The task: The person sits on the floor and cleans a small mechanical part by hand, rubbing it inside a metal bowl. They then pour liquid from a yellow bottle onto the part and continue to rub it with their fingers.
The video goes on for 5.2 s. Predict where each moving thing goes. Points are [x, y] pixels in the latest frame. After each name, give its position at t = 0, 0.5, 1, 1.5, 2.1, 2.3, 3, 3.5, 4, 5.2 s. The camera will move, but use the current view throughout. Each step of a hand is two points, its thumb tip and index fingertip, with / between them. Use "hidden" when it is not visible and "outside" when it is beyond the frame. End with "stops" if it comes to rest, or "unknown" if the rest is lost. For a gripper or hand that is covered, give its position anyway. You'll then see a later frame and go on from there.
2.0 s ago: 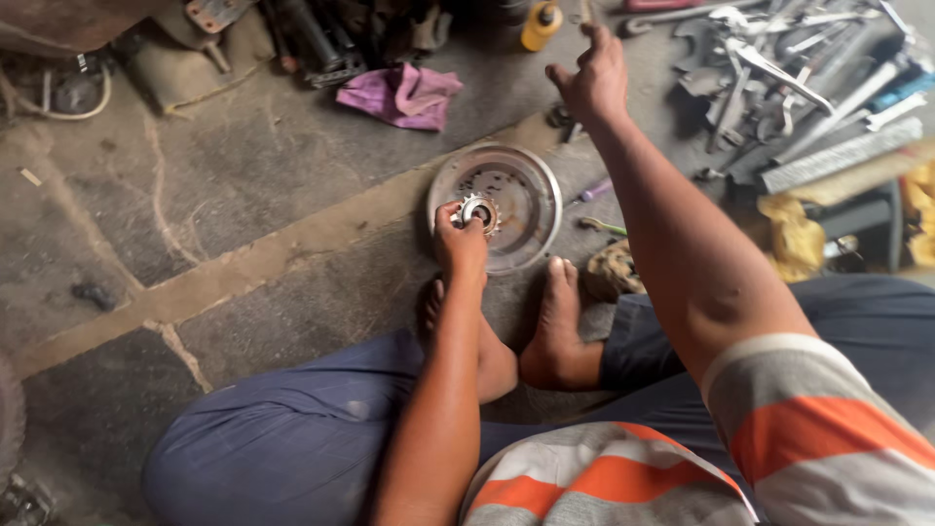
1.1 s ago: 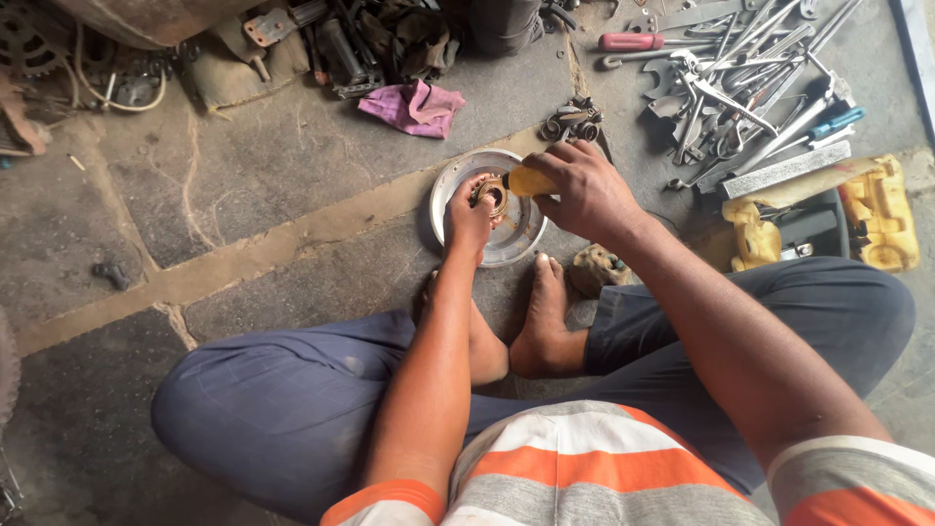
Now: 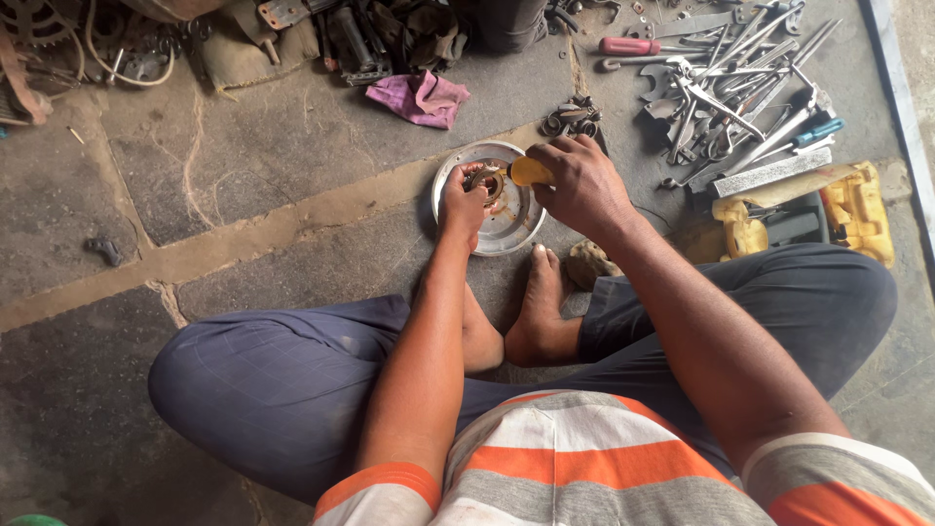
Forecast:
yellow squeeze bottle: [530, 171] [519, 174] [534, 180] [543, 176] [526, 186] [531, 181] [519, 179] [524, 190] [526, 190] [575, 132]
left hand: [485, 190]/[483, 169] [483, 192]/[482, 165] [481, 186]/[474, 165] [481, 188]/[478, 174] [467, 183]/[454, 155] [468, 183]/[457, 160] [485, 199]/[487, 167] [482, 200]/[482, 166] [478, 196]/[479, 166] [483, 173]/[471, 161]
right hand: [535, 191]/[525, 154] [528, 193]/[520, 156] [539, 200]/[533, 163] [547, 195]/[544, 158] [533, 209]/[525, 170] [539, 199]/[532, 162] [524, 196]/[517, 161] [532, 207]/[525, 174] [533, 208]/[529, 173] [581, 130]/[581, 127]

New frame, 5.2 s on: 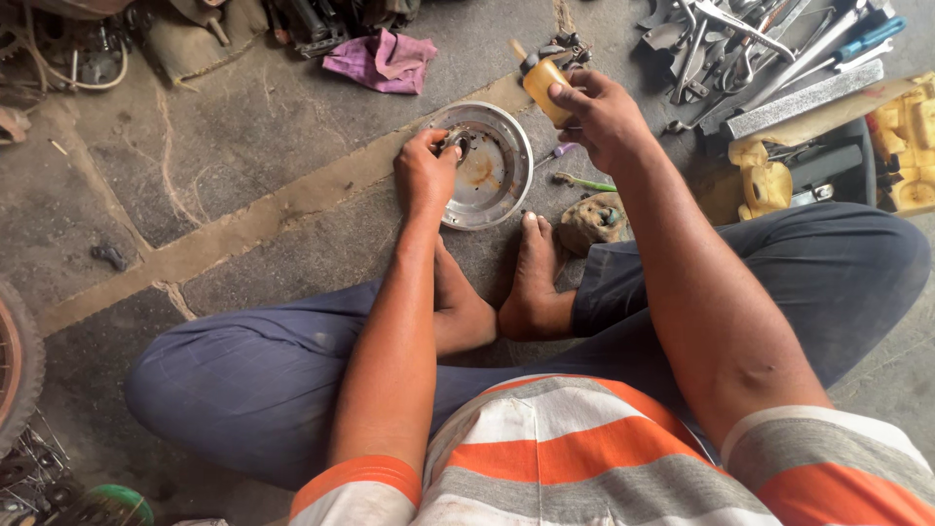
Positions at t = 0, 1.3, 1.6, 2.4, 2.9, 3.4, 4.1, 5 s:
small metal sprocket: [456, 145] [447, 159] [441, 166] [441, 149] [432, 174] [440, 149] stops
yellow squeeze bottle: [551, 91] outside stops
left hand: [457, 147]/[443, 134] [449, 157]/[428, 146] [444, 158]/[422, 146] [434, 158]/[413, 150] [428, 169]/[405, 159] stops
right hand: [554, 89]/[560, 82] [541, 140]/[560, 128] [541, 143]/[555, 138] [536, 147]/[547, 142] [531, 147]/[545, 142] stops

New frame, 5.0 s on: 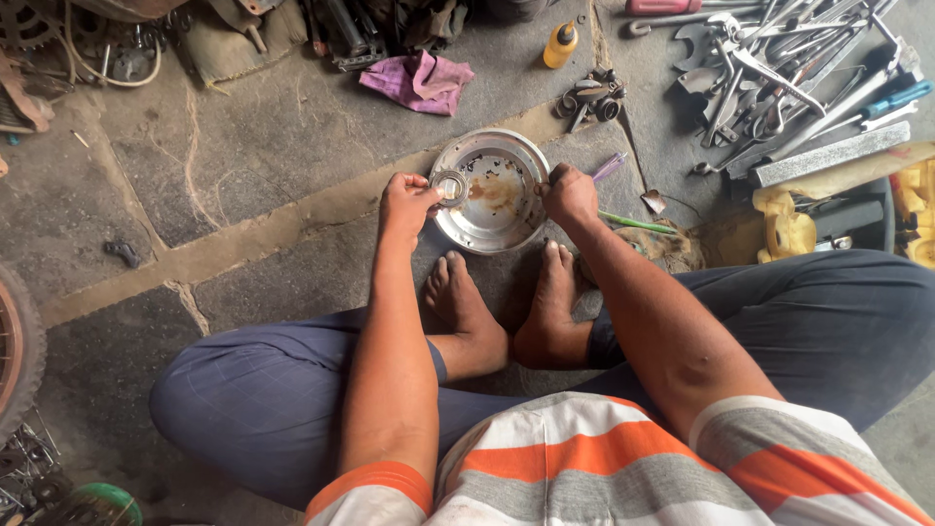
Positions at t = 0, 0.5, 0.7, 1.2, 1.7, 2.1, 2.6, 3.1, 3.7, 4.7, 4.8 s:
small metal sprocket: [449, 188] [442, 207] [444, 195] [458, 197] [449, 197] [450, 198] [445, 188] [440, 191] [441, 198] [442, 203] [452, 195]
left hand: [441, 198]/[424, 189] [441, 203]/[424, 189] [444, 197]/[434, 183] [459, 205]/[459, 184] [449, 189]/[447, 190] [451, 194]/[440, 172] [446, 187]/[431, 168] [441, 193]/[424, 183] [438, 197]/[423, 192] [440, 202]/[429, 199] [447, 198]/[442, 199]
right hand: [537, 190]/[553, 188] [537, 188]/[553, 184] [535, 188]/[552, 184] [537, 184]/[552, 180] [533, 190]/[551, 185] [571, 80]/[587, 34] unknown

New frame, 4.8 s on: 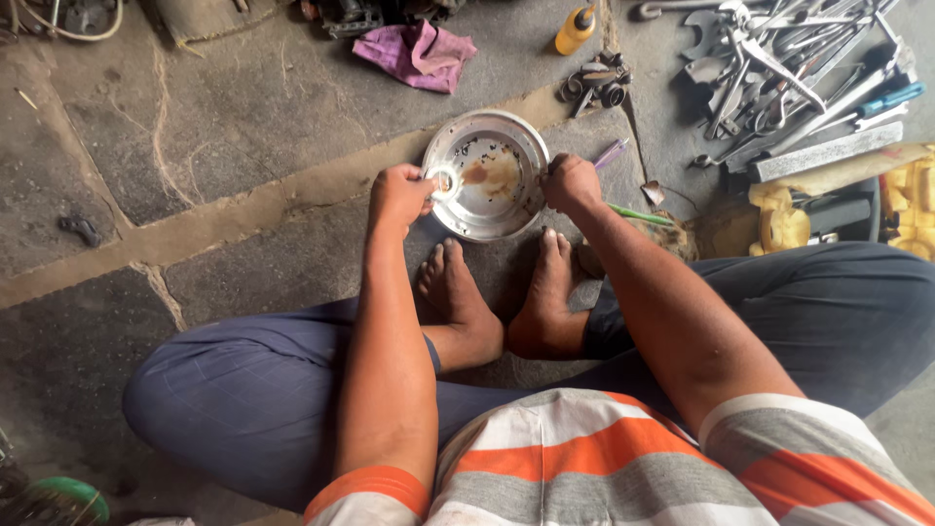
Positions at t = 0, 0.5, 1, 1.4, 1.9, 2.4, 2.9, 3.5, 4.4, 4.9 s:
left hand: [437, 184]/[431, 185] [434, 190]/[424, 192] [430, 183]/[424, 184] [435, 180]/[421, 179] [449, 173]/[438, 163] [450, 170]/[436, 163] [450, 163]/[436, 165] [444, 172]/[434, 163] stops
right hand: [541, 175]/[548, 182] [537, 175]/[547, 183] [535, 171]/[545, 175] [534, 170]/[545, 173] [504, 173]/[479, 133] [498, 178]/[470, 138] [492, 180]/[459, 148] [494, 183]/[459, 151] [506, 186]/[482, 145] [489, 185]/[459, 150]

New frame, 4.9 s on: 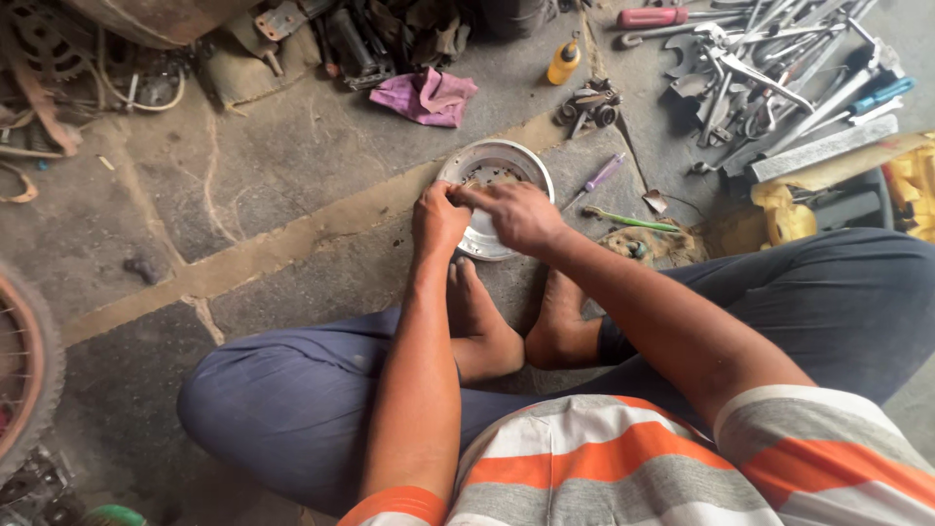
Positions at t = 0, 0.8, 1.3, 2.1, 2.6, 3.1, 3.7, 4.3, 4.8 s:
small metal sprocket: [457, 196] [467, 203] [455, 193] [467, 197] [454, 194] [462, 196] [456, 197] [457, 200] [448, 219]
left hand: [465, 201]/[455, 193] [466, 197]/[454, 192] [465, 198]/[455, 191] [464, 198]/[453, 192] [464, 197]/[452, 192] [457, 199]/[447, 192] [452, 199]/[449, 198] [456, 204]/[451, 204] [448, 215]/[443, 215]
right hand: [502, 210]/[470, 180] [514, 203]/[494, 170] [502, 205]/[472, 171] [507, 207]/[476, 177] [508, 200]/[479, 170] [554, 180]/[551, 167] [557, 190]/[567, 177] [549, 195]/[560, 190] [547, 197]/[560, 189]

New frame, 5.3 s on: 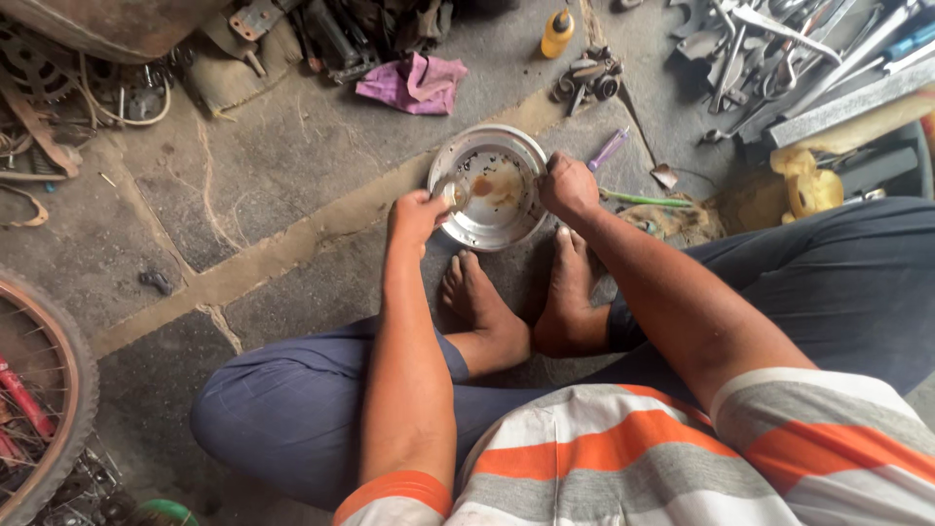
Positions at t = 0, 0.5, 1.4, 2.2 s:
small metal sprocket: [451, 194] [453, 174] [445, 187] [441, 214]
left hand: [444, 209]/[438, 213] [450, 185]/[447, 167] [440, 193]/[421, 183] [443, 206]/[425, 196]
right hand: [538, 178]/[550, 174] [518, 162]/[534, 162] [540, 175]/[556, 168] [543, 178]/[553, 179]

